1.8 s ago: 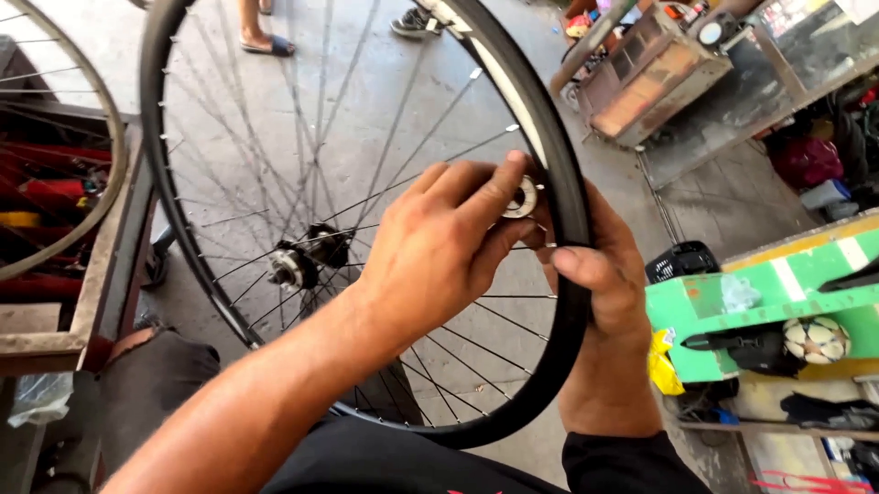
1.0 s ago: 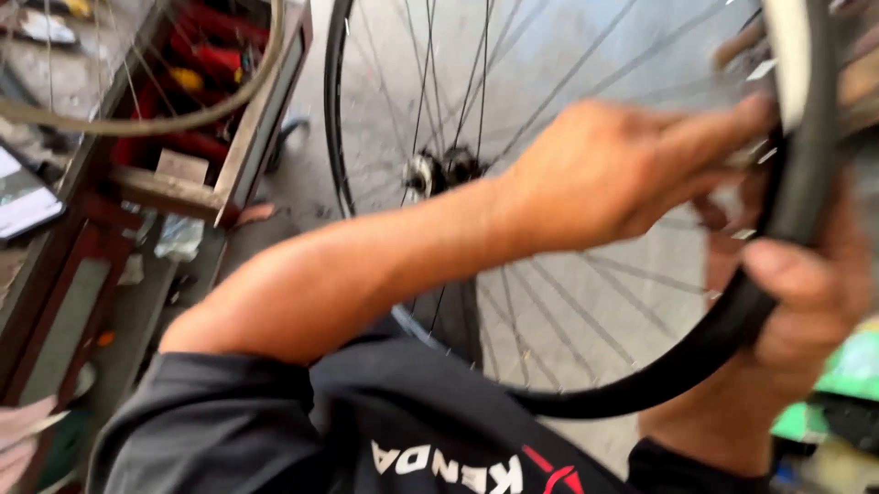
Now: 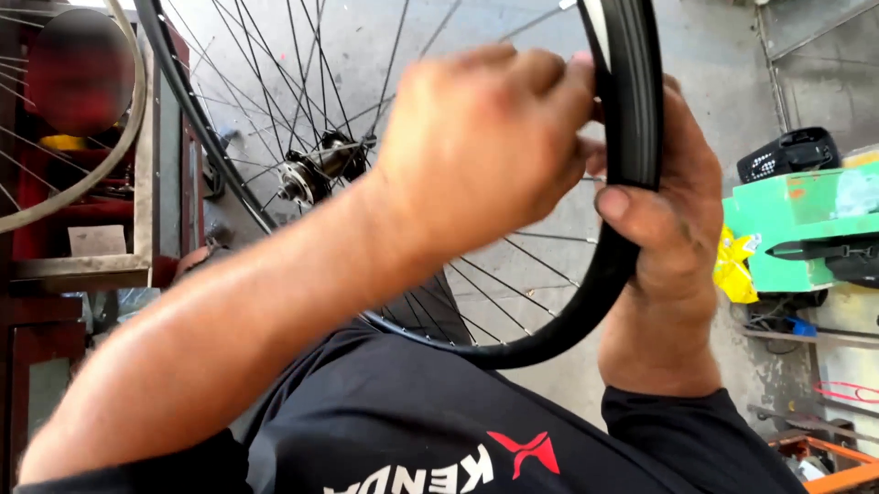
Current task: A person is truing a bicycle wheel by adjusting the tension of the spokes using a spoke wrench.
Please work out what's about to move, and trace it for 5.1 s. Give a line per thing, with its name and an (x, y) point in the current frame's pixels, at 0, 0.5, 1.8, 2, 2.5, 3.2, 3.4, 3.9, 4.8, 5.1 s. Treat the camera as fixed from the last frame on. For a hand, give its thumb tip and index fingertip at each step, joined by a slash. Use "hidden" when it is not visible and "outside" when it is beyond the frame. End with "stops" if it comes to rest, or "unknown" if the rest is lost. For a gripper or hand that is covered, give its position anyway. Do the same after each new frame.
black spoked bicycle wheel: (327, 165) (311, 172) (187, 285) (97, 303) outside outside outside outside outside outside
round silver spoke wrench: (563, 120) (546, 108) (452, 225) (383, 233) (59, 198) (112, 185) (160, 176) (16, 127) outside (35, 73)
left hand: (586, 141)/(561, 91) (552, 106)/(550, 80) (489, 234)/(433, 149) (425, 244)/(340, 157) (160, 241)/outside (155, 212)/(21, 123) (87, 114)/(165, 145) (110, 157)/outside outside outside
right hand: (610, 199)/(612, 71) (588, 191)/(576, 89) (558, 269)/(564, 82) (492, 293)/(500, 97) (278, 274)/(210, 33) (295, 273)/(266, 130) (282, 271)/(261, 133) (68, 97)/outside (121, 200)/outside (195, 179)/outside

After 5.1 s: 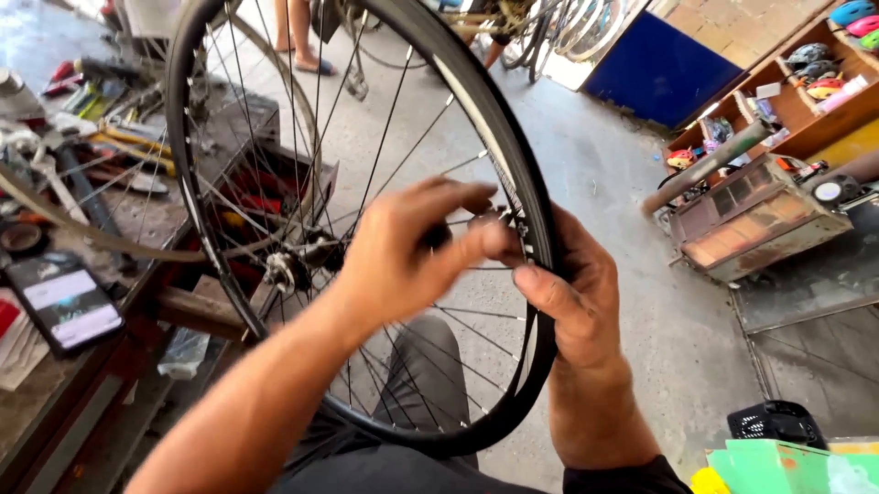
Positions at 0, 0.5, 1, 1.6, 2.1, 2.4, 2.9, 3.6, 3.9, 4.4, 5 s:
round silver spoke wrench: (500, 224) (493, 230) (503, 257) (508, 253) (496, 216) (492, 218) (497, 214) (497, 232) (506, 305) (492, 286) (486, 204)
left hand: (500, 232)/(497, 201) (508, 203)/(511, 215) (514, 275)/(517, 237) (506, 267)/(517, 242) (497, 216)/(505, 183) (496, 211)/(487, 194) (498, 233)/(497, 191) (489, 216)/(498, 204) (518, 301)/(520, 272) (506, 298)/(500, 244) (503, 227)/(477, 165)
right hand: (523, 271)/(516, 202) (528, 285)/(533, 206) (520, 192)/(505, 119) (534, 245)/(530, 165) (530, 271)/(541, 183) (527, 275)/(539, 189) (529, 275)/(532, 185) (516, 286)/(533, 219) (521, 338)/(543, 261) (527, 261)/(518, 182) (516, 286)/(514, 188)

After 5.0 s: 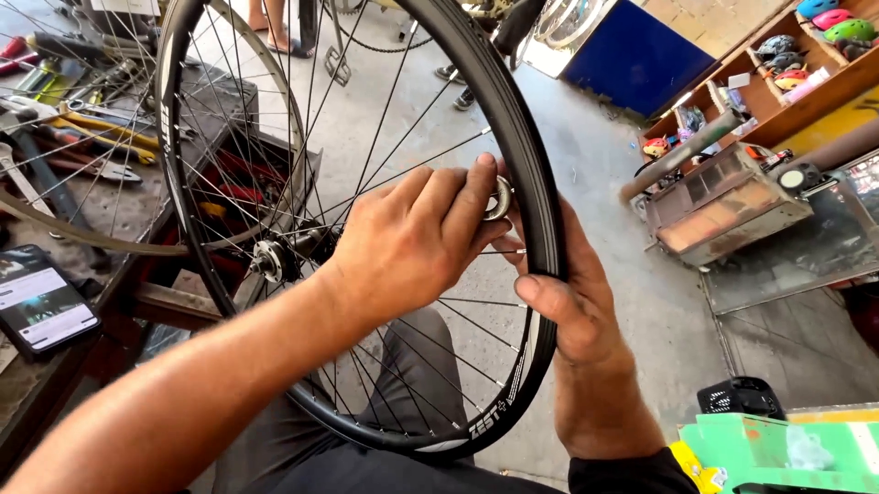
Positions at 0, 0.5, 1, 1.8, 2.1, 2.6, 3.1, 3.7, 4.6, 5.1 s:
black spoked bicycle wheel: (295, 252) (347, 247) (332, 239) (312, 256) (335, 254) (356, 242) (341, 247) (313, 254) (312, 257) (298, 257)
round silver spoke wrench: (494, 198) (495, 205) (487, 204) (498, 212) (486, 215) (495, 207) (491, 201) (473, 201) (491, 227) (490, 234)
left hand: (511, 221)/(486, 157) (506, 231)/(484, 165) (494, 227)/(482, 202) (507, 173)/(469, 243) (483, 182)/(455, 242) (495, 207)/(487, 219) (498, 186)/(484, 192) (491, 211)/(482, 168) (508, 254)/(494, 193) (499, 197)/(454, 265)
right hand: (528, 282)/(524, 181) (529, 287)/(529, 185) (529, 296)/(520, 177) (482, 243)/(486, 212) (467, 229)/(471, 198) (572, 231)/(497, 200) (550, 236)/(488, 210) (523, 166)/(469, 88) (511, 318)/(510, 205) (517, 325)/(515, 235)

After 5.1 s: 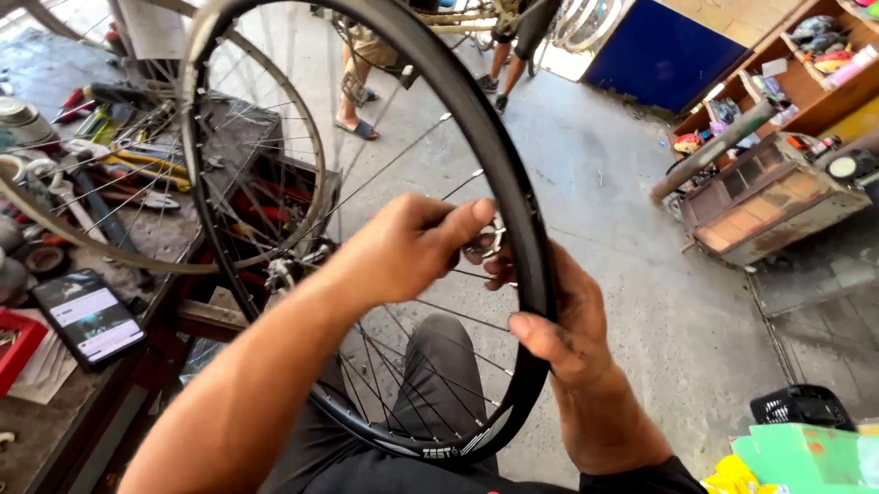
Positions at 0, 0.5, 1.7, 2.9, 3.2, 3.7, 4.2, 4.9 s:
black spoked bicycle wheel: (305, 268) (291, 271) (298, 273) (286, 273) (290, 270) (277, 276) (277, 276) (279, 263)
round silver spoke wrench: (485, 239) (481, 241) (458, 205) (462, 200) (471, 206) (447, 227) (454, 227) (464, 216)
left hand: (490, 203)/(453, 270) (476, 241)/(480, 213) (478, 232)/(460, 167) (454, 210)/(455, 177) (460, 223)/(470, 194) (448, 249)/(453, 211) (454, 238)/(443, 211) (464, 212)/(472, 194)
right hand: (513, 325)/(510, 238) (515, 323)/(506, 249) (512, 291)/(494, 197) (504, 284)/(498, 176) (507, 284)/(502, 180) (513, 291)/(501, 197) (515, 290)/(486, 214) (514, 290)/(494, 212)

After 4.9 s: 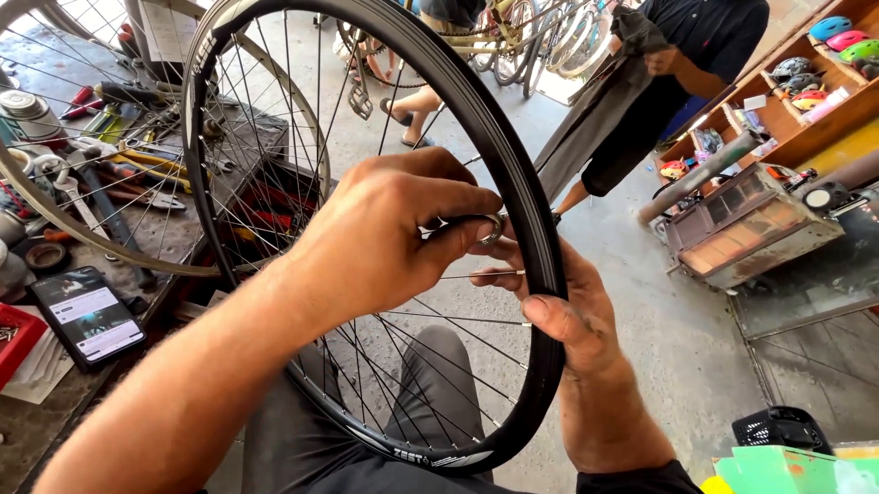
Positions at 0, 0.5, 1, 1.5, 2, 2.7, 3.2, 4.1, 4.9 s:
black spoked bicycle wheel: (302, 266) (302, 268) (315, 267) (313, 267) (322, 284) (372, 335) (377, 349) (375, 329) (323, 319)
round silver spoke wrench: (489, 228) (483, 227) (487, 224) (492, 232) (515, 264) (546, 284) (565, 301) (569, 276) (540, 332)
left hand: (489, 224)/(497, 207) (488, 218)/(476, 211) (486, 244)/(484, 206) (488, 253)/(489, 211) (527, 287)/(530, 234) (570, 311)/(548, 248) (545, 311)/(561, 270) (566, 277)/(576, 256) (551, 314)/(558, 312)
right hand: (531, 300)/(512, 225) (528, 306)/(508, 229) (523, 317)/(523, 202) (533, 312)/(519, 228) (569, 271)/(550, 173) (603, 326)/(581, 233) (598, 339)/(597, 240) (598, 313)/(584, 252) (575, 372)/(571, 321)

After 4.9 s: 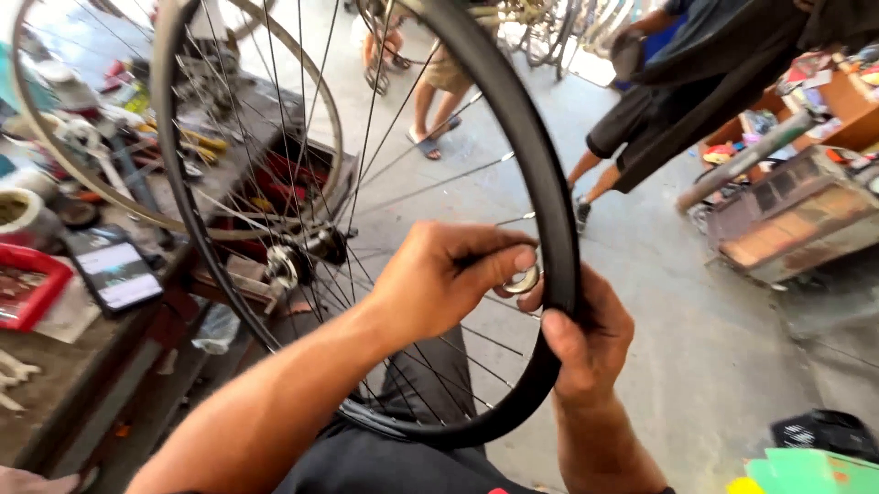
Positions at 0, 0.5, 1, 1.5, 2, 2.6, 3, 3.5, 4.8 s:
black spoked bicycle wheel: (309, 254) (300, 242) (277, 236) (269, 237) (260, 247) (275, 258) (305, 242) stops
round silver spoke wrench: (519, 274) (488, 250) (441, 188) (452, 196) (447, 201) (449, 218) (447, 213) (463, 199) (477, 212)
left hand: (529, 255)/(539, 257) (503, 276)/(503, 218) (463, 206)/(439, 151) (455, 207)/(451, 172) (449, 227)/(449, 166) (445, 198)/(457, 212) (436, 198)/(455, 166) (462, 202)/(459, 204) (494, 235)/(476, 180)
right hand: (553, 316)/(555, 269) (503, 236)/(476, 147) (501, 253)/(504, 162) (495, 285)/(515, 196) (487, 266)/(472, 164) (487, 231)/(475, 195) (443, 230)/(441, 193) (469, 218)/(467, 204) (513, 261)/(519, 180)

